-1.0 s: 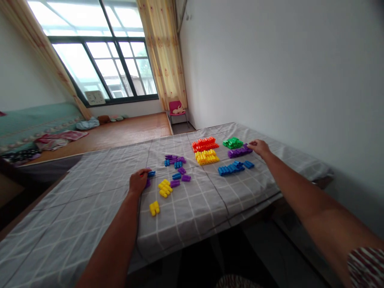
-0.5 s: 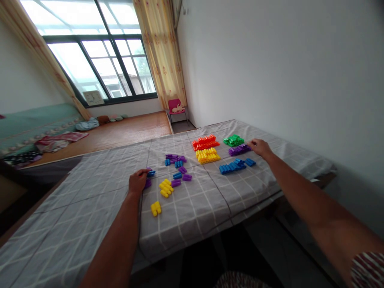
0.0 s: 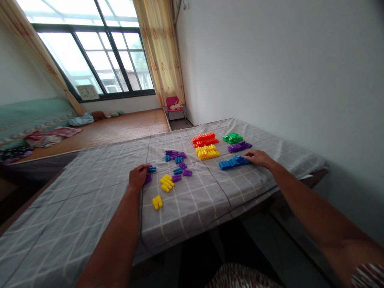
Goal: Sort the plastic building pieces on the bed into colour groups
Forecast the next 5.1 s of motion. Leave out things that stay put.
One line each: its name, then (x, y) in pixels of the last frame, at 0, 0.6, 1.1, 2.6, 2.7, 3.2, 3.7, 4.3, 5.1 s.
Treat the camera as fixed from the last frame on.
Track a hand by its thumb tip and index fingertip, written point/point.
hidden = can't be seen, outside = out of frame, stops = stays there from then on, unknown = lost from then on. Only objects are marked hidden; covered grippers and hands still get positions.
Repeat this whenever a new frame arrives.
blue building piece: (248, 158) (229, 170) (223, 154) hidden hidden hidden hidden hidden hidden
purple building piece: (175, 154) (175, 154) (175, 154) (174, 156) (174, 157) (180, 154) (227, 139) (245, 145) (241, 134)
right hand: (245, 158)/(245, 158) (229, 167)/(231, 165) (219, 157)/(220, 155) (174, 164)/(174, 156) (174, 164)/(174, 157) (178, 155)/(177, 153) (226, 144)/(228, 141) (249, 145)/(249, 144) (237, 136)/(240, 133)

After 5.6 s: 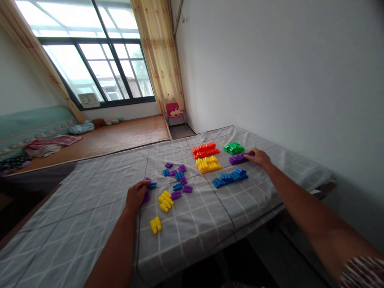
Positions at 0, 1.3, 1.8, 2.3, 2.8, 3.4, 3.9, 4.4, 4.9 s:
purple building piece: (182, 169) (182, 169) (182, 169) (183, 169) (214, 154) (255, 159) (255, 163) stops
purple building piece: hidden hidden hidden (181, 163) (181, 163) (181, 163) (181, 163) (181, 163) (170, 165)
right hand: (245, 156)/(249, 156) (183, 165)/(181, 164) (187, 173)/(183, 169) (188, 174)/(186, 168) (214, 160)/(214, 154) (254, 163)/(255, 161) (245, 146)/(246, 145) (184, 166)/(181, 163) (171, 165)/(172, 162)

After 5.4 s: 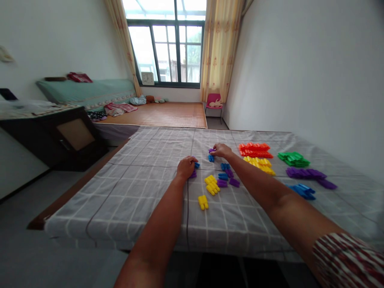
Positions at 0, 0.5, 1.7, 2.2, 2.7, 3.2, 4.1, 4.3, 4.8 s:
purple building piece: (213, 150) (221, 147) (325, 182) hidden hidden hidden hidden hidden hidden
purple building piece: (211, 151) (218, 148) (321, 181) hidden hidden hidden hidden hidden hidden
purple building piece: (230, 174) (230, 174) (230, 174) (230, 174) (235, 173) (236, 178) (244, 176) (248, 172) (318, 179)
purple building piece: (235, 183) (235, 183) (235, 183) (235, 183) (235, 183) (236, 183) (242, 178) (245, 174) (313, 179)
right hand: (210, 154)/(214, 150) (219, 152)/(219, 149) (319, 185)/(325, 182) (253, 174)/(250, 173) (238, 176)/(233, 172) (238, 182)/(231, 185) (247, 181)/(238, 176) (250, 179)/(244, 172) (313, 182)/(317, 178)

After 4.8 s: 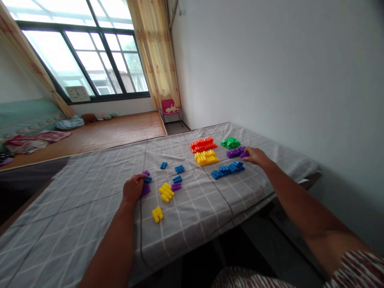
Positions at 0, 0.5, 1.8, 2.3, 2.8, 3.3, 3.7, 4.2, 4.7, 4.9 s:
purple building piece: (146, 173) (146, 173) (147, 175) (157, 172) (176, 187) (195, 173) (192, 185) (194, 177) stops
purple building piece: (176, 186) (176, 186) (176, 186) (176, 186) (178, 190) (190, 186) (192, 187) (194, 182) stops
left hand: (142, 179)/(147, 177) (142, 179)/(147, 177) (128, 181)/(133, 175) (130, 180)/(135, 174) (133, 179)/(140, 174) (135, 180)/(142, 175) (136, 181)/(142, 177) stops
right hand: (244, 158)/(245, 154) (242, 159)/(244, 156) (152, 176)/(141, 178) (159, 175)/(152, 170) (184, 189)/(171, 188) (195, 177)/(188, 175) (195, 191)/(184, 191) (189, 180)/(189, 172) (197, 179)/(194, 175) (195, 181)/(194, 177)

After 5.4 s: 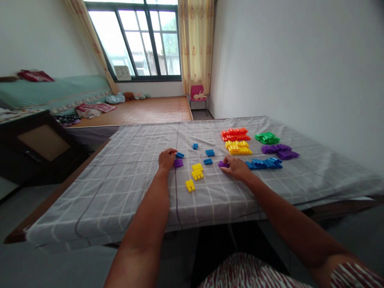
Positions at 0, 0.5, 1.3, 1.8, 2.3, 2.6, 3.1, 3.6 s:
purple building piece: (224, 164) (229, 158) (276, 153) (276, 153) hidden hidden hidden hidden
purple building piece: (222, 165) (226, 158) (273, 153) (273, 153) hidden hidden hidden hidden
left hand: (172, 153)/(177, 152) (171, 152)/(175, 151) (172, 153)/(174, 152) (172, 153)/(173, 152) (171, 152)/(174, 152) (172, 152)/(174, 152) (170, 150)/(173, 150) (164, 151)/(169, 149)
right hand: (222, 167)/(225, 164) (229, 162)/(229, 158) (273, 155)/(275, 152) (277, 156)/(274, 151) (270, 154)/(274, 156) (276, 161)/(278, 161) (288, 148)/(285, 146) (184, 167)/(183, 164)

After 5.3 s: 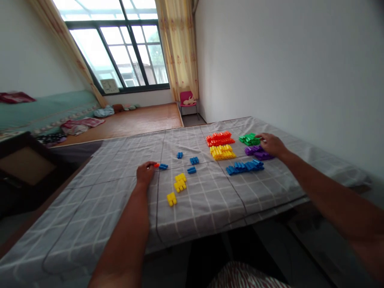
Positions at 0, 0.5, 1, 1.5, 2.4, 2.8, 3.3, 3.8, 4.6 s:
blue building piece: (194, 161) (193, 161) (243, 149) (243, 163) hidden hidden hidden hidden hidden
blue building piece: (192, 170) (192, 170) (192, 170) (192, 170) (192, 171) (225, 159) (235, 165) hidden hidden
right hand: (257, 139)/(253, 139) (198, 162)/(189, 163) (238, 154)/(239, 147) (238, 162)/(246, 158) (196, 174)/(189, 173) (222, 163)/(220, 158) (231, 172)/(230, 165) (233, 155)/(234, 162) (227, 153)/(226, 156)

